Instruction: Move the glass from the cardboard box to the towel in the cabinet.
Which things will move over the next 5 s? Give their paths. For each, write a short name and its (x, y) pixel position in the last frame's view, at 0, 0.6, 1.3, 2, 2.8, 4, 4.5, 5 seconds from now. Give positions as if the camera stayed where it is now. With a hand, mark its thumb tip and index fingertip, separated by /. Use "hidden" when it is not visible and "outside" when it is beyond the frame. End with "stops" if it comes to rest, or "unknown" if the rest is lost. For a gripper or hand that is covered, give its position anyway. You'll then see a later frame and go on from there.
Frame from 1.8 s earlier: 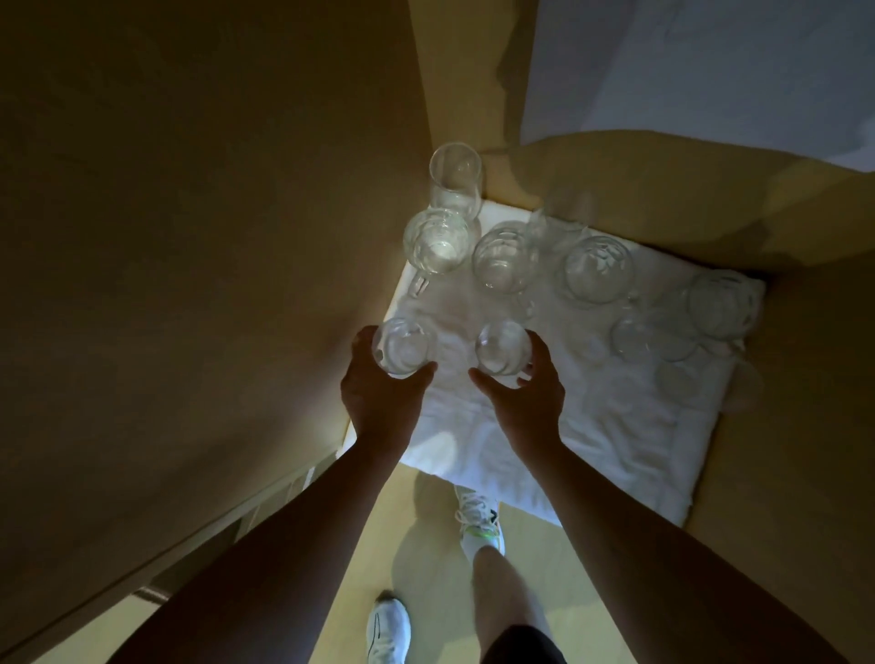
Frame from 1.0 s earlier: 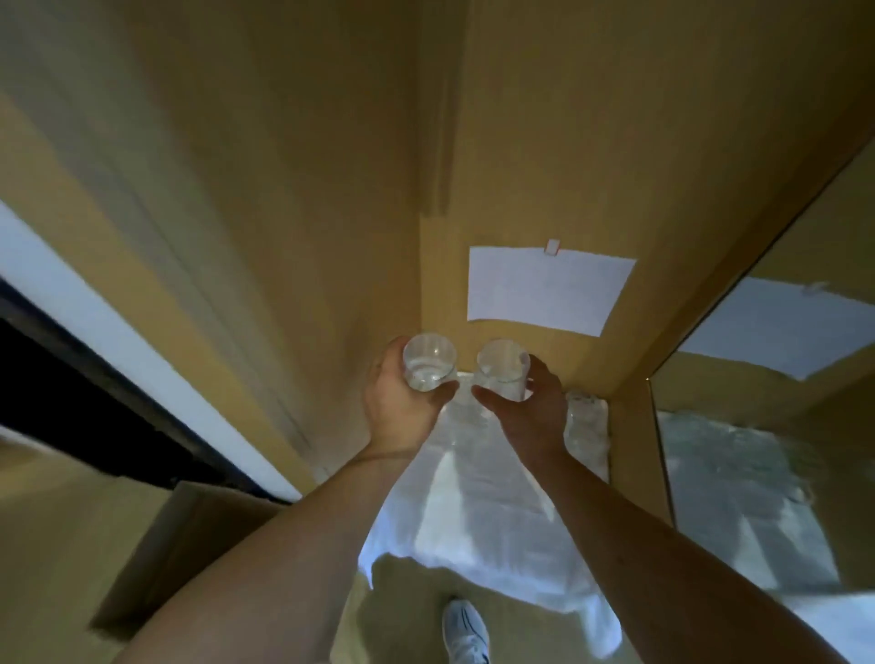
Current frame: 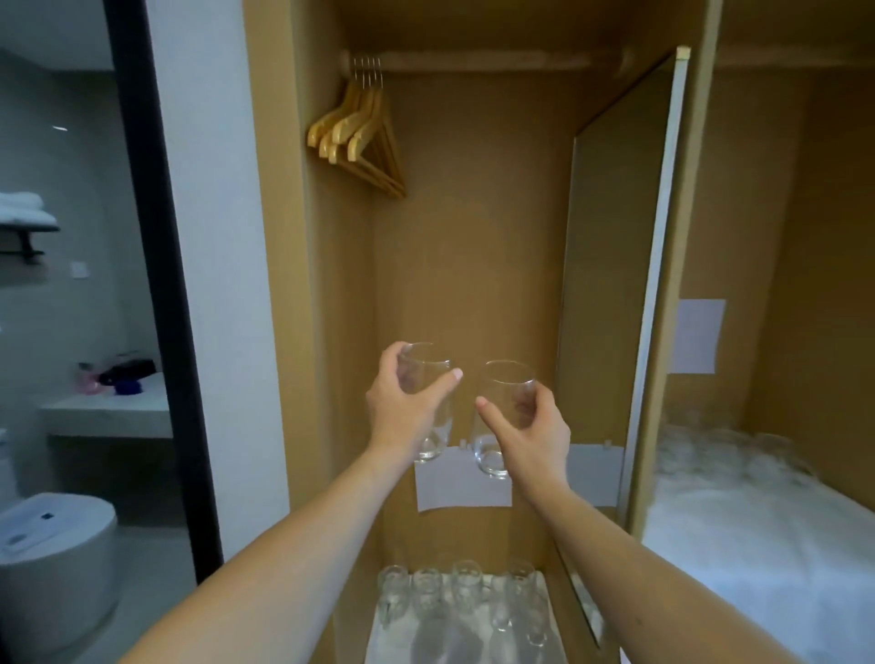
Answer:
clear glass tumbler: (425, 401) (581, 434) (753, 504) (764, 523) (688, 481) (643, 496) (631, 467) (632, 452)
clear glass tumbler: (502, 418) (669, 452) (872, 520) outside (757, 482) (703, 501) stops
left hand: (461, 374)/(420, 349) (621, 388)/(571, 369) (814, 459)/(748, 438) (817, 478)/(749, 459) (718, 450)/(670, 440) (686, 509)/(635, 482) (664, 489)/(628, 463) (647, 465)/(645, 449)
right hand: (479, 397)/(512, 385) (646, 415)/(685, 410) (854, 480)/(873, 474) (870, 489)/outside (741, 452)/(763, 452) (700, 517)/(707, 488) stops

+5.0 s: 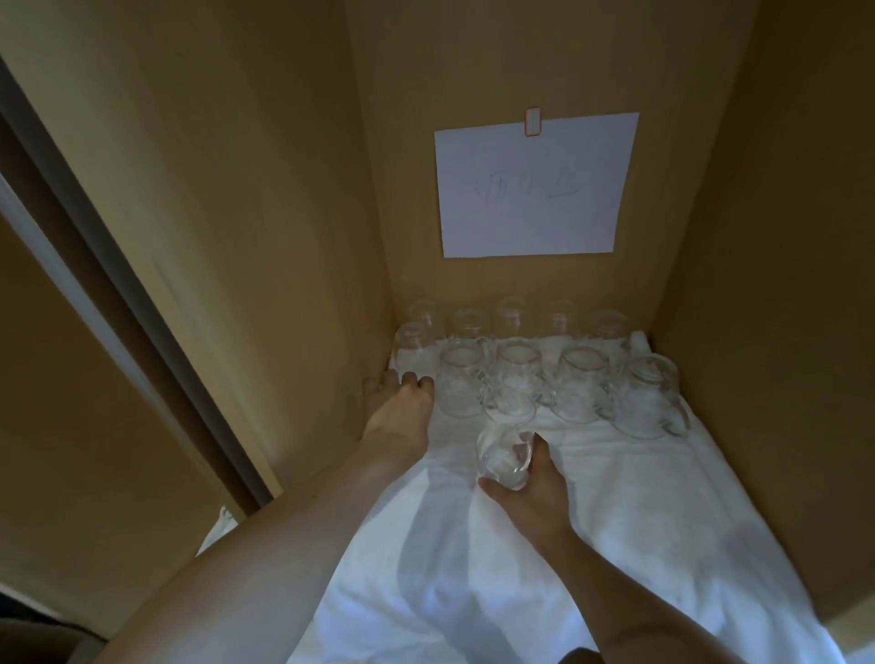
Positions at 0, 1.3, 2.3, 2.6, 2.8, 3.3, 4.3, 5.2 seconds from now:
clear glass tumbler: (506, 456) (510, 395) (468, 397) (462, 397) (460, 394) (460, 394) (460, 394) hidden
left hand: (401, 417)/(417, 389) (398, 396)/(427, 365) (417, 400)/(424, 343) (423, 397)/(415, 334) (424, 398)/(414, 335) (419, 432)/(406, 358) outside/(90, 590) (62, 591)/(46, 528)
right hand: (477, 482)/(520, 435) (484, 422)/(503, 361) (449, 407)/(454, 353) (447, 406)/(453, 352) (443, 413)/(454, 346) (438, 452)/(461, 371) outside/(178, 603) (86, 617)/(132, 528)

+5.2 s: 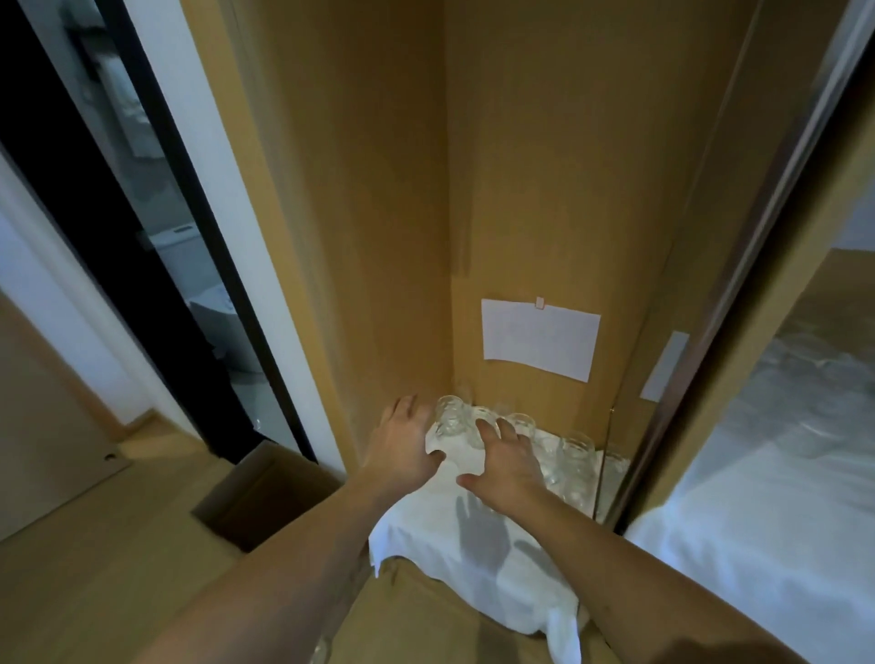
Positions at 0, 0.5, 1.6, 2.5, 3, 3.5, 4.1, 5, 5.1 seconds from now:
dimpled glass mug: (451, 416) (451, 416) (451, 416) (449, 414) (450, 429) (455, 441) (456, 378) (422, 302) (415, 304)
dimpled glass mug: (483, 426) (483, 426) (483, 426) (481, 425) (483, 445) (497, 454) (507, 395) (510, 319) (505, 320)
left hand: (443, 447)/(429, 395) (455, 429)/(440, 388) (451, 421)/(435, 402) (452, 432)/(442, 429) (452, 447)/(448, 449) (449, 443)/(450, 457) (450, 369)/(453, 387) (407, 297)/(412, 310) (396, 297)/(401, 311)
right hand: (456, 473)/(479, 417) (459, 445)/(486, 410) (463, 442)/(494, 429) (472, 437)/(479, 446) (472, 461)/(477, 467) (492, 459)/(491, 472) (508, 396)/(503, 412) (513, 323)/(502, 349) (507, 326)/(495, 352)

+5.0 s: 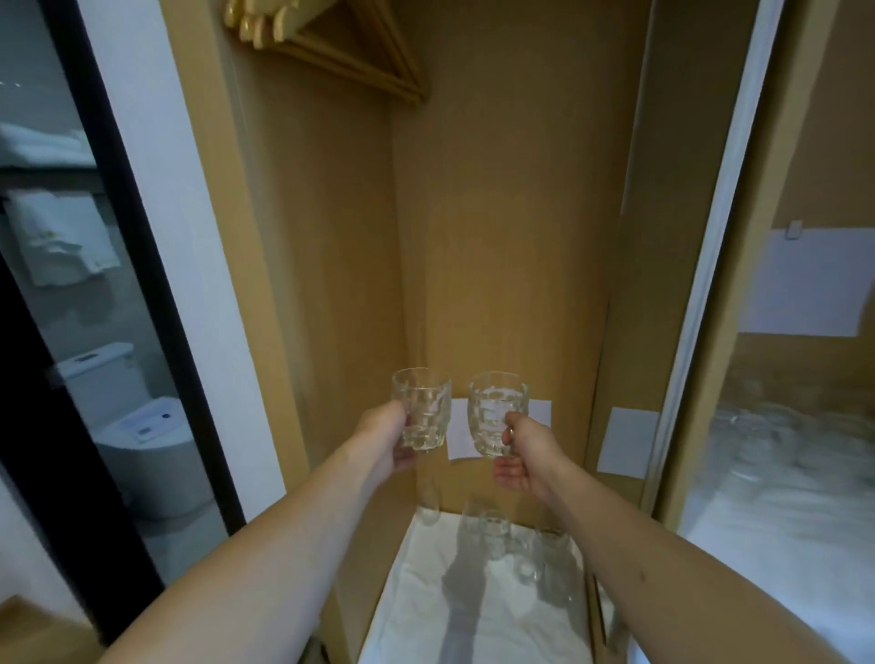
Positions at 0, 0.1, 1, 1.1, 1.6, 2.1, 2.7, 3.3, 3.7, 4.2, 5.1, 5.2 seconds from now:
dimpled glass mug: (421, 408) (417, 411) (434, 457) (451, 465) (595, 512) (811, 595) outside outside (853, 506) (849, 504) (835, 489) (841, 488)
dimpled glass mug: (496, 413) (495, 415) (534, 480) (553, 490) (748, 567) outside outside outside outside outside outside outside
left hand: (412, 406)/(421, 417) (404, 407)/(414, 419) (411, 454)/(408, 481) (426, 462)/(428, 488) (578, 512)/(580, 551) (813, 616)/(827, 655) outside (874, 529)/outside (847, 505)/(852, 525) (844, 513)/(857, 535) outside/(819, 483) outside/(821, 477)
right hand: (506, 417)/(503, 442) (505, 420)/(499, 446) (550, 497)/(537, 532) (572, 509)/(561, 548) (804, 614)/(803, 655) outside outside outside outside outside outside outside

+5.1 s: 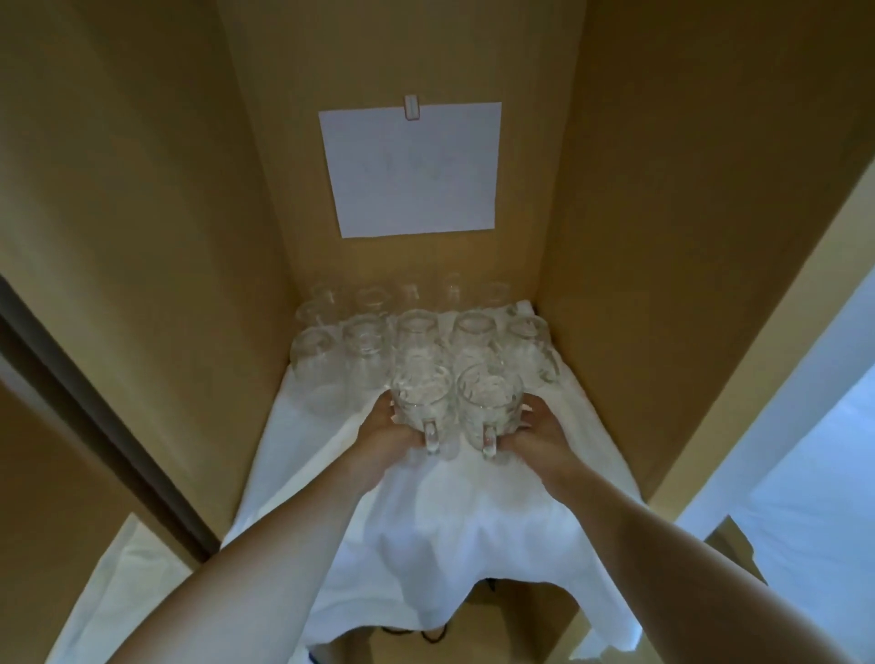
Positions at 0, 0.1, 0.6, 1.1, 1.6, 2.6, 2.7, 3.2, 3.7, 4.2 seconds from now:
dimpled glass mug: (424, 398) (424, 397) (431, 392) (425, 398) (423, 395) (425, 395) (425, 395) (422, 393) (423, 387) (427, 381)
dimpled glass mug: (489, 400) (490, 399) (498, 399) (497, 406) (497, 401) (516, 392) (507, 393) (489, 401) (481, 389) (482, 381)
left hand: (434, 443)/(413, 395) (444, 441)/(414, 389) (449, 429)/(406, 389) (419, 428)/(415, 368) (427, 407)/(437, 370) (424, 404)/(440, 351) (425, 401)/(439, 352) (432, 396)/(433, 352) (437, 387)/(432, 345) (441, 382)/(435, 335)
right hand: (491, 447)/(498, 413) (479, 443)/(493, 402) (476, 441)/(496, 403) (482, 446)/(496, 409) (482, 447)/(499, 408) (517, 425)/(523, 362) (531, 417)/(515, 355) (500, 425)/(489, 352) (492, 409)/(482, 345) (489, 403)/(479, 341)

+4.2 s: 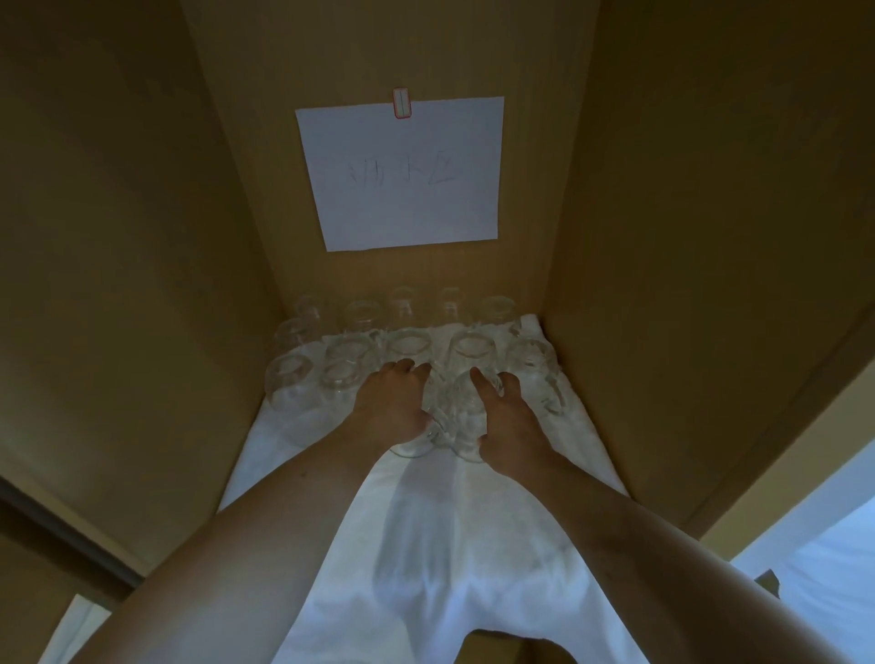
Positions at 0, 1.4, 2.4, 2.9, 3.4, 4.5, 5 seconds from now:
dimpled glass mug: (414, 415) (373, 507) hidden hidden hidden hidden hidden
dimpled glass mug: (476, 416) (453, 515) hidden hidden hidden hidden hidden
left hand: (431, 413)/(426, 358) (204, 660)/(184, 553) outside outside outside (156, 522)/(160, 488) (215, 519)/(214, 487)
right hand: (484, 438)/(475, 367) (250, 657)/(258, 529) outside outside (12, 658)/(48, 577) (168, 546)/(215, 512) (215, 538)/(261, 517)

